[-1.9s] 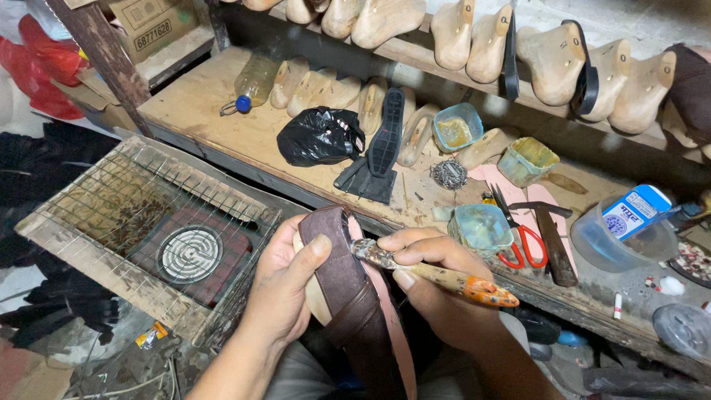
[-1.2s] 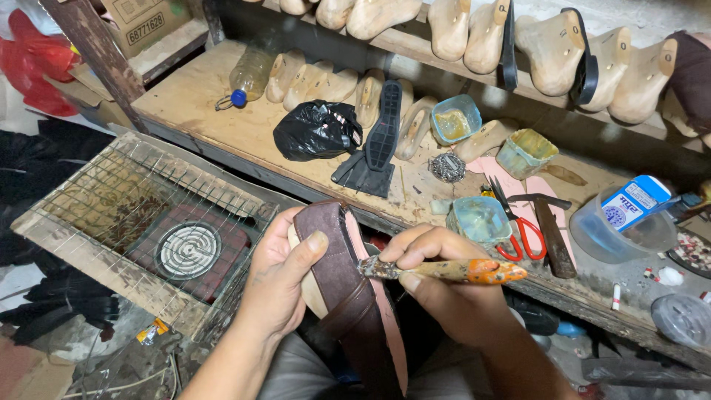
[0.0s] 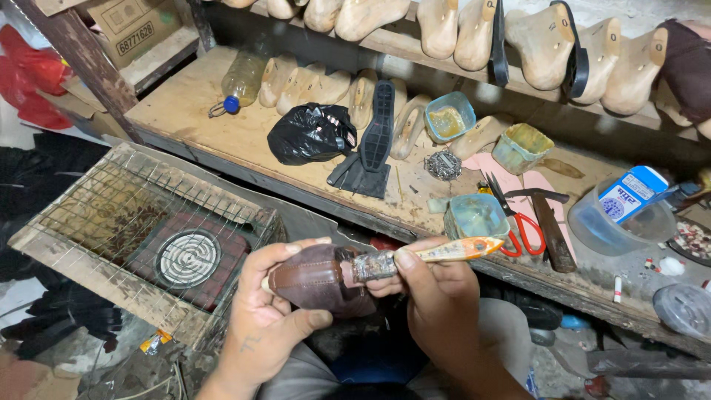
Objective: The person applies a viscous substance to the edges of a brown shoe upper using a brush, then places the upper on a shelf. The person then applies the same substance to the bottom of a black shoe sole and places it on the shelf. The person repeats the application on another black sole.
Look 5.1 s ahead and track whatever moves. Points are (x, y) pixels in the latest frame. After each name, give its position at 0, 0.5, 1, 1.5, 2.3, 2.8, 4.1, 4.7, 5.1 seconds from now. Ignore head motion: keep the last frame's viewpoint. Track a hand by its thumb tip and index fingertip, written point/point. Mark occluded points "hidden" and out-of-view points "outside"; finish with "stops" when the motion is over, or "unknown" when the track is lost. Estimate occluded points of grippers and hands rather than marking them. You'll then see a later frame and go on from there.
brown shoe upper on a wooden last: (318, 280) (315, 282) (311, 278) (314, 275) (335, 236) (333, 236) (333, 239) (335, 258) (332, 271)
glue brush with an orange-tipped handle: (427, 256) (432, 282) (422, 262) (418, 282) (436, 280) (427, 297) (423, 316) (428, 309) (437, 311)
left hand: (329, 320)/(295, 250) (332, 336)/(293, 274) (328, 329)/(293, 272) (320, 312)/(302, 260) (322, 297)/(308, 273) (319, 293)/(309, 268) (326, 299)/(312, 257) (335, 309)/(316, 251) (333, 317)/(316, 249)
right hand: (406, 255)/(395, 254) (402, 282)/(401, 267) (393, 268)/(392, 254) (388, 288)/(390, 269) (400, 283)/(408, 261) (390, 298)/(397, 277) (386, 314)/(393, 293) (393, 308)/(398, 288) (397, 305)/(401, 291)

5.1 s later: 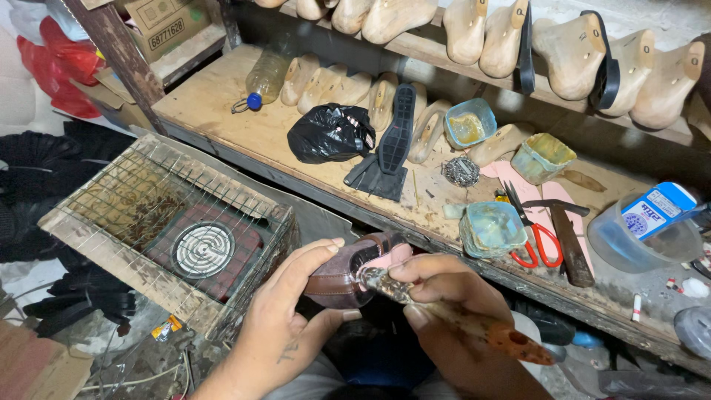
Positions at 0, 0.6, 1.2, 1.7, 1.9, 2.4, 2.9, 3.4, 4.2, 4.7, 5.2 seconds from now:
brown shoe upper on a wooden last: (347, 270) (346, 287) (343, 289) (344, 290) (344, 290) (350, 301) (345, 298) (341, 300) (340, 300) (320, 282) (327, 271)
glue brush with an orange-tipped handle: (451, 317) (455, 305) (449, 309) (445, 305) (446, 305) (438, 281) (434, 261) (427, 267) (432, 243) (449, 230) (407, 239)
left hand: (345, 316)/(332, 248) (351, 318)/(337, 249) (349, 319)/(338, 250) (347, 318)/(341, 250) (347, 315)/(341, 248) (324, 265)/(314, 215) (323, 236)/(331, 208) (323, 232)/(332, 209) (312, 225)/(335, 213) (292, 243)/(324, 238) (305, 243)/(342, 236)
right hand: (410, 309)/(415, 295) (415, 301)/(420, 282) (412, 305)/(417, 293) (406, 305)/(413, 286) (405, 306)/(411, 290) (399, 281)/(406, 261) (390, 252)/(403, 232) (389, 261)/(397, 241) (395, 250)/(396, 234) (428, 236)/(422, 225) (383, 245)/(382, 235)

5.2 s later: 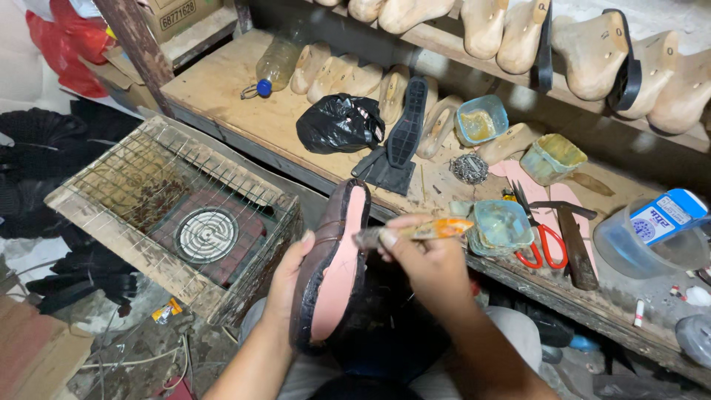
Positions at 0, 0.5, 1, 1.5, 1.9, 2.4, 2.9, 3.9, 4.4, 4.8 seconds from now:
brown shoe upper on a wooden last: (331, 262) (338, 260) (337, 267) (337, 267) (335, 263) (331, 247) (332, 229) (340, 238) (334, 235) (329, 232)
glue brush with an orange-tipped handle: (413, 233) (437, 253) (423, 282) (429, 275) (420, 285) (418, 301) (413, 311) (442, 294) (430, 308) (419, 315)
left hand: (311, 233)/(348, 228) (323, 249)/(324, 209) (320, 244)/(326, 219) (320, 245)/(322, 217) (315, 237)/(316, 213) (315, 233)/(305, 197) (315, 231)/(297, 188) (324, 234)/(306, 185) (319, 231)/(302, 185) (314, 225)/(298, 185)
right hand: (390, 239)/(388, 229) (405, 255)/(410, 242) (394, 282)/(399, 265) (398, 274)/(404, 255) (388, 283)/(393, 264) (387, 301)/(386, 287) (376, 295)/(399, 277) (405, 292)/(412, 269) (392, 304)/(401, 281) (383, 315)/(394, 290)

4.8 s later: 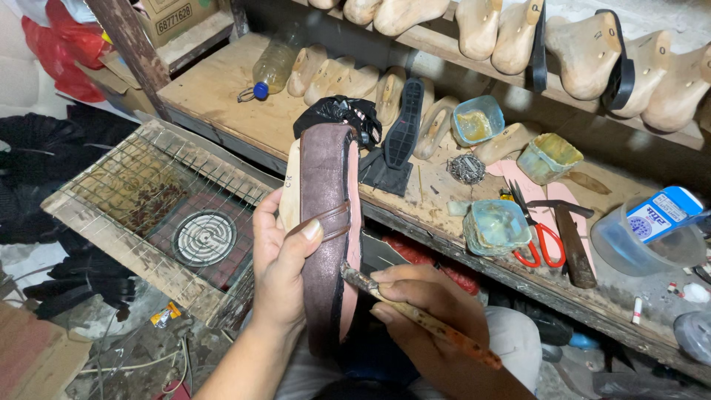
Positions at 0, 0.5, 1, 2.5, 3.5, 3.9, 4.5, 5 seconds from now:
brown shoe upper on a wooden last: (327, 233) (324, 236) (329, 245) (343, 241) (361, 234) (357, 234) (346, 237) (342, 239)
glue brush with an orange-tipped handle: (418, 316) (413, 321) (514, 263) (518, 244) (464, 271) (455, 283) (440, 293) (431, 301)
left hand: (312, 227)/(296, 187) (311, 219)/(292, 190) (311, 211)/(338, 207) (316, 233)/(344, 203) (346, 246)/(344, 190) (345, 239)/(339, 188) (340, 230)/(328, 195) (335, 223)/(322, 202)
right hand: (381, 315)/(392, 290) (376, 320)/(383, 296) (476, 266)/(492, 251) (503, 240)/(496, 241) (436, 270)/(443, 252) (427, 285)/(431, 265) (411, 296)/(414, 274) (403, 303)/(404, 282)

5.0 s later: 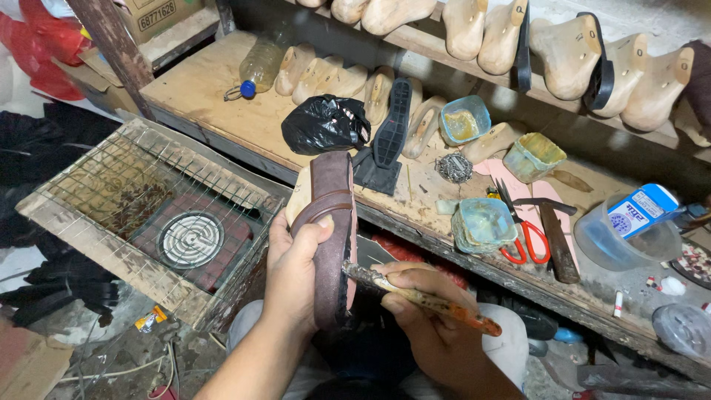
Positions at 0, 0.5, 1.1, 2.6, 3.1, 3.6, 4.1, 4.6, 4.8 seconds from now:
brown shoe upper on a wooden last: (331, 238) (330, 238) (329, 240) (313, 250) (292, 259) (316, 277) (357, 288) (343, 276) (340, 272)
glue brush with an orange-tipped handle: (420, 298) (427, 297) (416, 298) (559, 242) (492, 205) (532, 210) (496, 268) (443, 300) (442, 285)
left hand: (324, 222)/(311, 201) (320, 215)/(323, 201) (323, 219)/(319, 204) (270, 217)/(330, 218) (292, 293)/(311, 277) (326, 325)/(331, 298) (368, 338)/(362, 251) (360, 315)/(346, 240) (356, 302)/(342, 233)
right hand: (393, 300)/(394, 280) (399, 300)/(401, 280) (388, 300)/(390, 280) (523, 234)/(526, 224) (472, 219)/(483, 211) (508, 216)/(514, 216) (469, 273)/(476, 254) (404, 294)/(419, 273) (407, 285)/(416, 270)

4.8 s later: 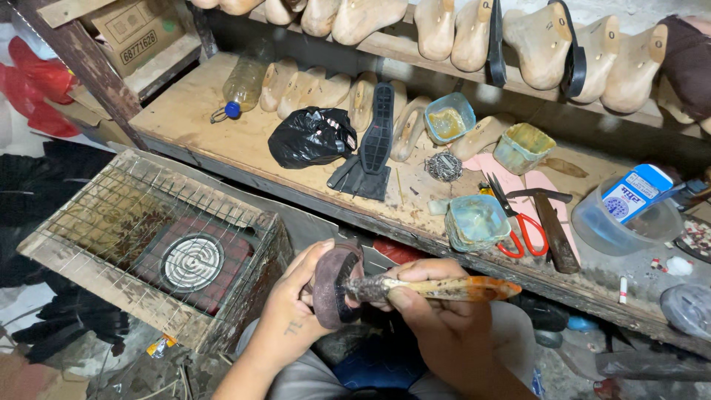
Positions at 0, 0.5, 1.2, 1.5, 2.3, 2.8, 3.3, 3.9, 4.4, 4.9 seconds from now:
brown shoe upper on a wooden last: (333, 284) (326, 282) (321, 283) (324, 285) (324, 284) (326, 286) (330, 288) (332, 288) (340, 293) (348, 302)
glue brush with an orange-tipped handle: (433, 289) (421, 275) (417, 283) (417, 284) (414, 287) (418, 290) (418, 284) (416, 289) (415, 292) (417, 296)
left hand: (352, 313)/(333, 245) (341, 308)/(321, 241) (334, 310)/(317, 243) (339, 319)/(321, 247) (334, 323)/(323, 245) (342, 328)/(329, 253) (349, 332)/(344, 264) (352, 331)/(339, 254) (356, 338)/(354, 276) (358, 338)/(360, 296)
right hand: (399, 293)/(406, 276) (391, 284)/(394, 267) (382, 294)/(386, 273) (384, 296)/(391, 275) (378, 291)/(384, 275) (382, 293)/(388, 277) (383, 288)/(391, 271) (381, 292)/(389, 276) stops

